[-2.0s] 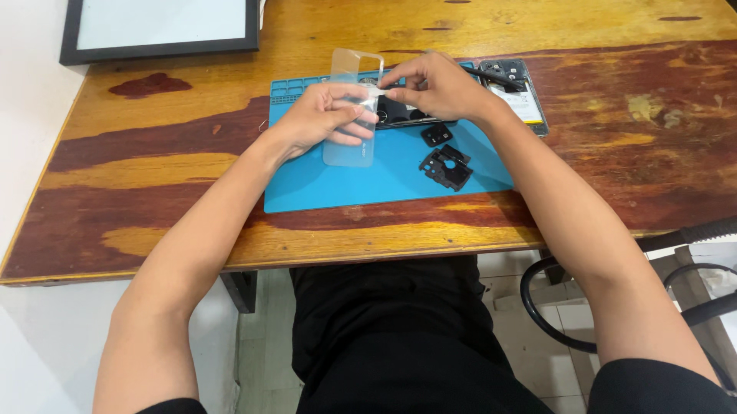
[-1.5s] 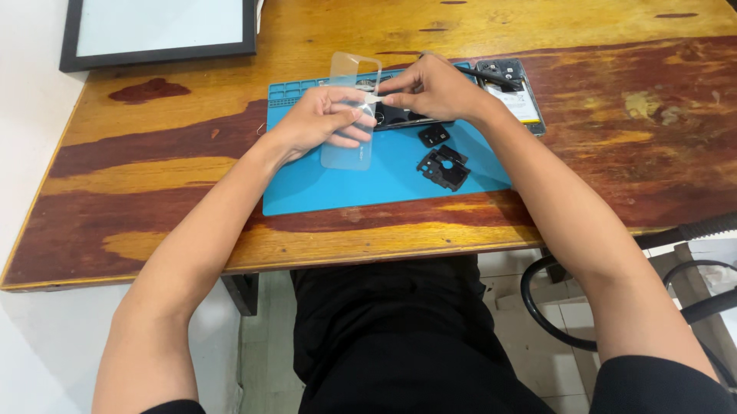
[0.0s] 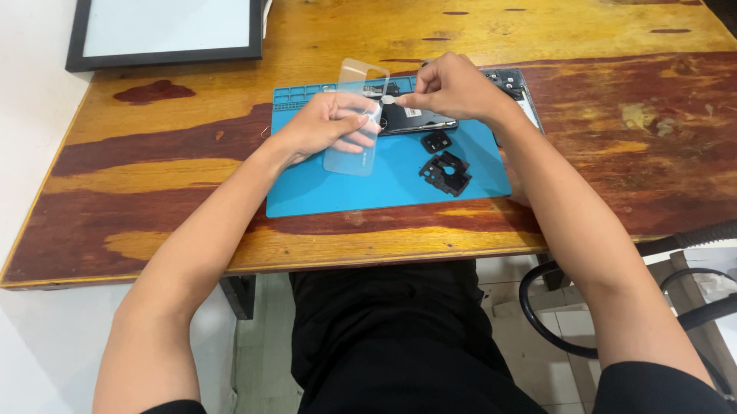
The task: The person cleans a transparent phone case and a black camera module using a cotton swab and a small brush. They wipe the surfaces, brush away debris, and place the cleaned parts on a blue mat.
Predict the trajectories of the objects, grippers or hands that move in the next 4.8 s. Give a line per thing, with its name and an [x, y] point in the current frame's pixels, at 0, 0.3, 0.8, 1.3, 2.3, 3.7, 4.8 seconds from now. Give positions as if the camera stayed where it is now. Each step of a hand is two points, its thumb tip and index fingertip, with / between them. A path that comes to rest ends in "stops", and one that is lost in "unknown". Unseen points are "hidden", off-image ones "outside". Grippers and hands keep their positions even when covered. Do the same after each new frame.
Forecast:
thin metal scraper tool: [394, 100] [387, 104] [389, 105] [387, 104] stops
right hand: [402, 103]/[428, 107] [392, 106]/[420, 113] [392, 108]/[422, 112] [391, 107]/[422, 113] [386, 112]/[417, 123] [384, 105]/[421, 120] [381, 104]/[418, 120]

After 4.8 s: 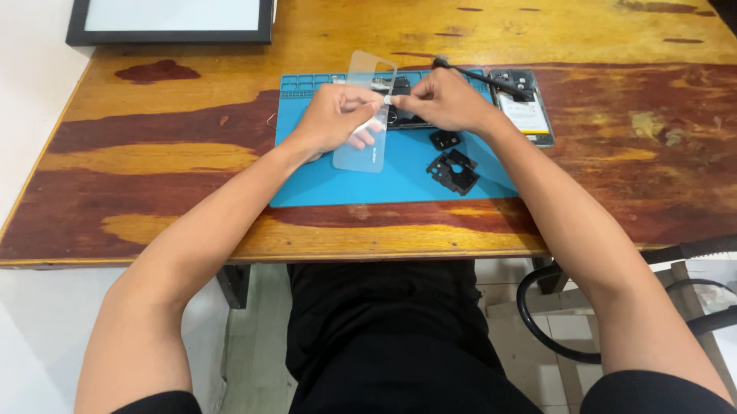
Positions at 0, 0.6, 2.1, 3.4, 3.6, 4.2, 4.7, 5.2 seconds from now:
transparent phone back cover: [365, 113] [364, 111] [357, 92] [343, 152] stops
thin metal scraper tool: [393, 100] [394, 96] [406, 77] [369, 157] [380, 155] [399, 137] [395, 141] [402, 139]
left hand: [376, 103]/[383, 100] [376, 104]/[384, 103] [370, 85]/[356, 83] [372, 144]/[356, 129] [371, 145]/[357, 129] [376, 144]/[363, 124] stops
right hand: [391, 97]/[428, 115] [394, 96]/[433, 112] [410, 79]/[442, 102] [382, 157]/[413, 150] [388, 157]/[420, 147] [380, 160]/[409, 145] stops

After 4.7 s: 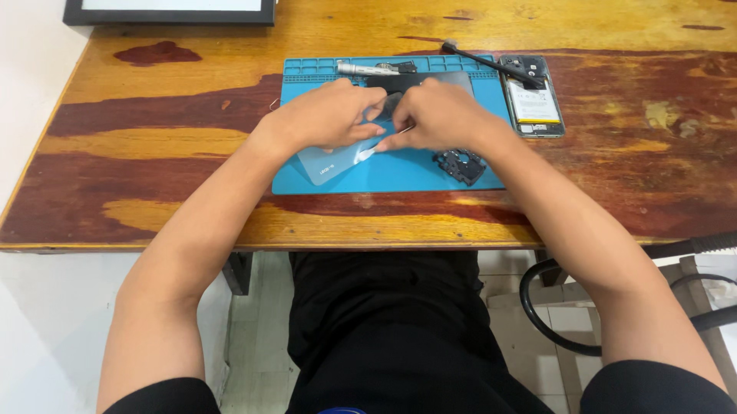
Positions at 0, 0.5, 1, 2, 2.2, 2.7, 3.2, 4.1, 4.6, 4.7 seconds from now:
thin metal scraper tool: [401, 132] [408, 130] [395, 135] [404, 132] [389, 141] [407, 129] [387, 142] [381, 147] stops
right hand: [385, 152]/[413, 139] [389, 153]/[416, 139] [381, 155]/[404, 138] [383, 155]/[408, 137] [374, 158]/[395, 137] [386, 154]/[416, 138] [372, 162]/[396, 144] [371, 164]/[395, 149] [371, 164]/[391, 143] [370, 164]/[387, 146]

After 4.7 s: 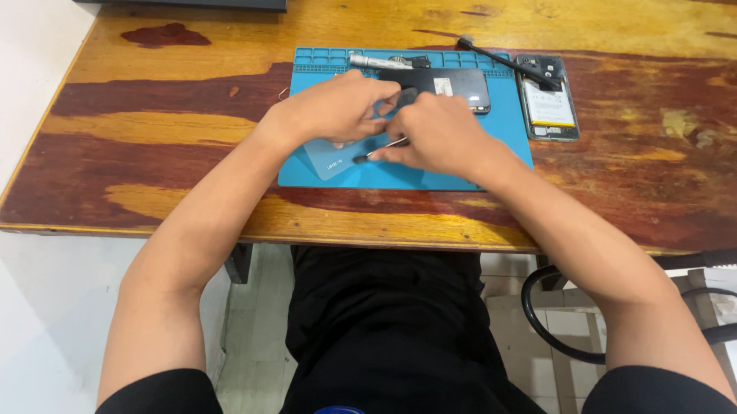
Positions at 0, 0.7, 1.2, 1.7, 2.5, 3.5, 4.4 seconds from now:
transparent phone back cover: [356, 139] [352, 149] [356, 145] [353, 145] [349, 155] [356, 137] [349, 143]
thin metal scraper tool: [394, 144] [395, 143] [393, 138] [384, 149] [380, 147] [407, 131] [371, 112]
left hand: [386, 127]/[380, 114] [386, 133]/[379, 118] [388, 132]/[389, 112] [381, 136]/[388, 112] [382, 136]/[394, 112] [389, 133]/[372, 119] [360, 127]/[367, 120]
right hand: [380, 159]/[399, 141] [381, 157]/[403, 138] [383, 159]/[404, 138] [376, 162]/[391, 134] [379, 162]/[401, 138] [420, 134]/[407, 123] [365, 114]/[365, 117]

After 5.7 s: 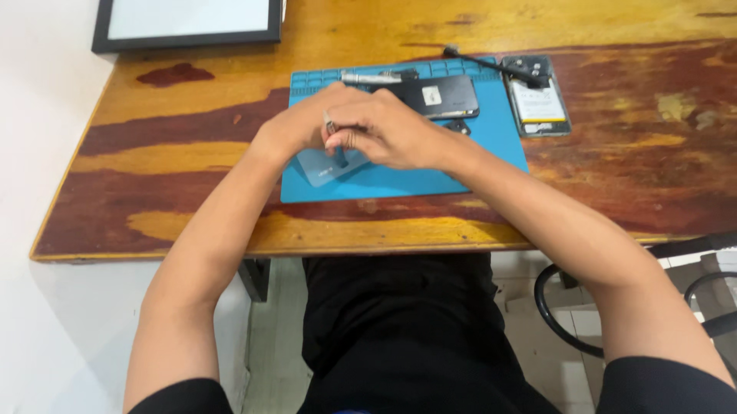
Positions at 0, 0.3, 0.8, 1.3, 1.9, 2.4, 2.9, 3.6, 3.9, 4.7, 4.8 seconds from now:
thin metal scraper tool: [333, 133] [361, 123] [411, 130] [395, 137] [391, 139] [390, 141] [390, 146] [403, 127] [394, 137] [378, 149] [375, 151]
left hand: [353, 146]/[360, 126] [359, 138]/[368, 130] [382, 138]/[368, 123] [381, 136]/[364, 123] [381, 137]/[366, 123] [378, 135]/[359, 123] [381, 139]/[362, 127] [380, 137]/[360, 125] [378, 136]/[361, 126] stops
right hand: [329, 144]/[332, 142] [362, 135]/[358, 133] [425, 127]/[420, 126] [409, 138]/[403, 132] [407, 139]/[399, 133] [405, 142]/[398, 137] [399, 149]/[395, 144] [414, 130]/[407, 120] [405, 142]/[404, 133] [387, 156]/[384, 150] [390, 154]/[386, 147]

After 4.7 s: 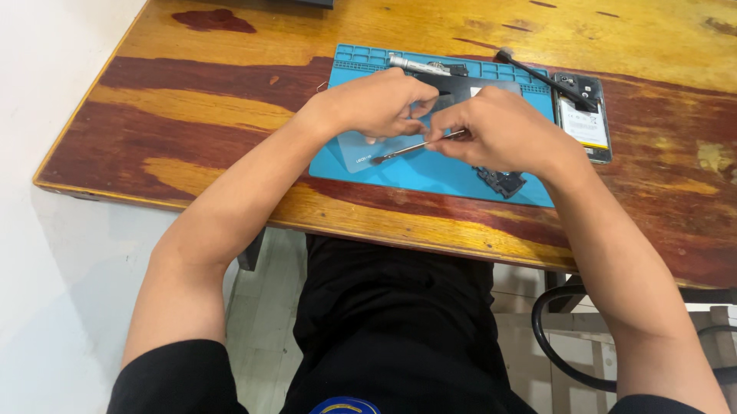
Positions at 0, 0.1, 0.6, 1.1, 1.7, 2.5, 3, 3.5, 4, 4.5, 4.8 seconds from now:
thin metal scraper tool: [425, 144] [421, 146] [422, 146] [432, 145] [419, 152] [418, 151] [416, 146] [413, 146] [392, 154] stops
right hand: [433, 153]/[430, 146] [437, 152]/[433, 144] [436, 152]/[433, 144] [436, 154]/[433, 149] [431, 159]/[432, 153] [432, 158]/[430, 152] [430, 153]/[423, 147] [426, 150]/[431, 142] [444, 151]/[391, 147] stops

